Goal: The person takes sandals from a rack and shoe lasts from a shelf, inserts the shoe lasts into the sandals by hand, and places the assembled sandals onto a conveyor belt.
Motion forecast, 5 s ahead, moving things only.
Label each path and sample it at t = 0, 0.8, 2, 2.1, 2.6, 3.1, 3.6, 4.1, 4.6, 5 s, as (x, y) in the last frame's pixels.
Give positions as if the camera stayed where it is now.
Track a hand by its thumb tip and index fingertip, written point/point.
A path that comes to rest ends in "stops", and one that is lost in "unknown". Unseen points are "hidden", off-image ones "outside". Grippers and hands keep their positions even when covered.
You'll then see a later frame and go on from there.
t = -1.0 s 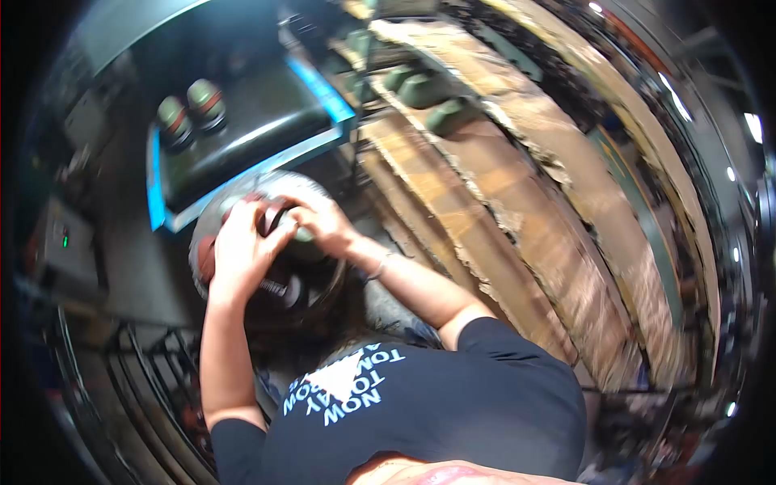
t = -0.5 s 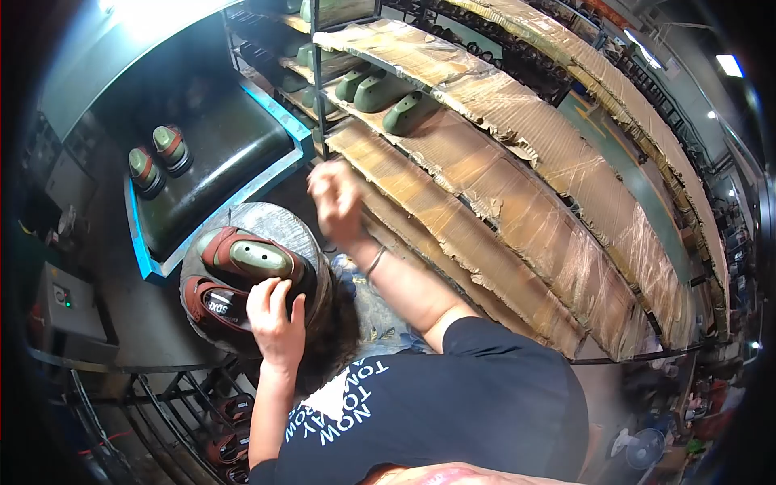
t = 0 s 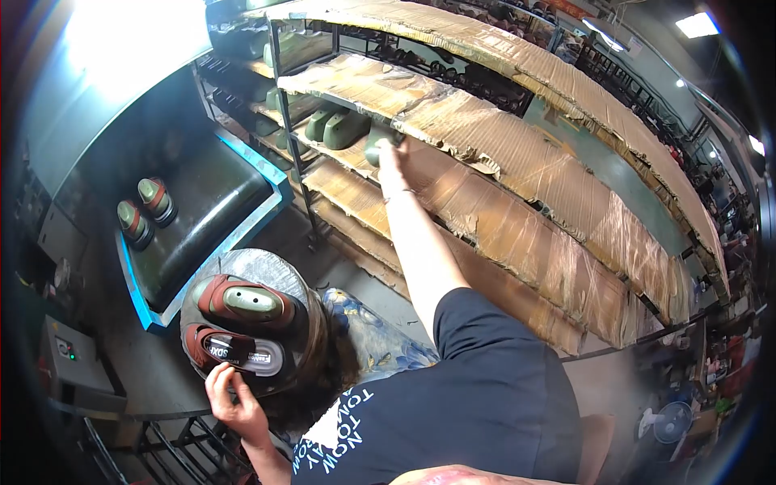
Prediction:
brown strap sandal: (236, 303) (236, 303) (236, 303) (236, 303) (215, 223) (206, 163) (200, 164) stops
brown strap sandal: (233, 350) (225, 339) (219, 350) (221, 352) (210, 234) (170, 181) stops
green shoe last: (251, 301) (251, 301) (251, 301) (251, 301) (227, 225) (203, 151) (196, 151) (190, 152) stops
green shoe last: (382, 142) (315, 342) (238, 355) (242, 356) (232, 234) (165, 168) stops
brown strap sandal: hidden hidden hidden hidden hidden outside (251, 477) (222, 413) (245, 326) (254, 303)
brown strap sandal: hidden hidden hidden hidden hidden (217, 466) (236, 453) (216, 433) (209, 349) (229, 348)
green shoe last: (346, 129) (346, 129) (346, 129) (346, 129) (346, 129) (346, 129) (346, 129) (346, 129) (356, 125) (355, 232)
left hand: (233, 377)/(229, 369) (183, 320)/(182, 314) (279, 377)/(264, 375) (278, 380)/(249, 374) (231, 292)/(200, 268) (241, 449)/(230, 456) outside (209, 439)/(201, 431) (225, 346)/(217, 344) (184, 305)/(177, 296)
right hand: (381, 141)/(397, 131) (336, 334)/(312, 306) (248, 358)/(241, 351) (253, 359)/(248, 350) (226, 276)/(231, 245) (195, 178)/(204, 163) (288, 213)/(291, 209) (335, 143)/(368, 123) (349, 124)/(363, 117) (413, 221)/(386, 217)

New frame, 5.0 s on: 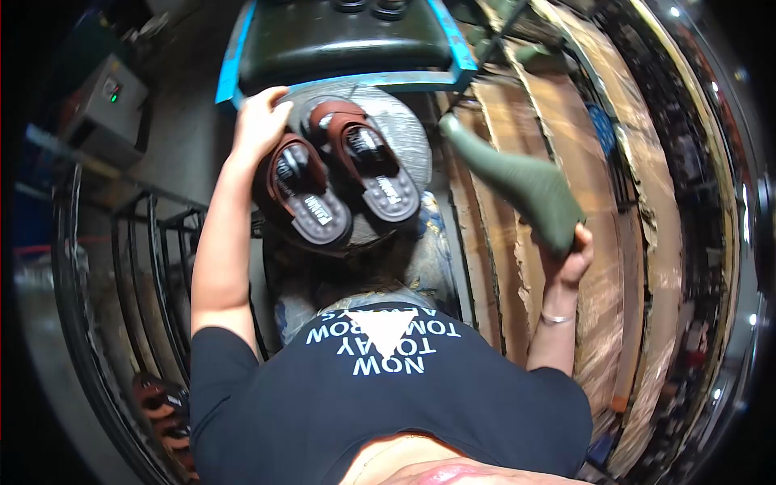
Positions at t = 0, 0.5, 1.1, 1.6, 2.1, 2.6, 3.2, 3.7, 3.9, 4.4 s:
brown strap sandal: (364, 158) (356, 135) (377, 133) (363, 136) (355, 134) (355, 134) (355, 134) (355, 134) (355, 134) (360, 142)
brown strap sandal: (303, 190) (303, 190) (303, 190) (303, 190) (303, 190) (303, 190) (310, 153) (282, 150) (284, 154) (291, 165)
green shoe last: (521, 182) (402, 171) (391, 151) stops
green shoe last: (537, 56) (537, 56) (537, 56) (537, 56) (526, 55) (544, 96) (367, 211) (300, 173) (301, 177) (311, 179)
left hand: (287, 105)/(284, 91) (304, 115)/(313, 98) (380, 160)/(372, 129) (407, 212)/(411, 197) (288, 209)/(288, 200) (241, 165)/(242, 157) (264, 113)/(266, 108) (317, 228)/(286, 190) (331, 236)/(310, 216) (337, 240)/(287, 197)
right hand: (579, 225)/(557, 197) (416, 213)/(435, 157) (407, 162)/(403, 125) (437, 154)/(414, 151) (517, 47)/(562, 63) (559, 130)/(546, 106) (384, 239)/(399, 179) (313, 191)/(307, 158) (324, 193)/(312, 173) (364, 229)/(378, 208)

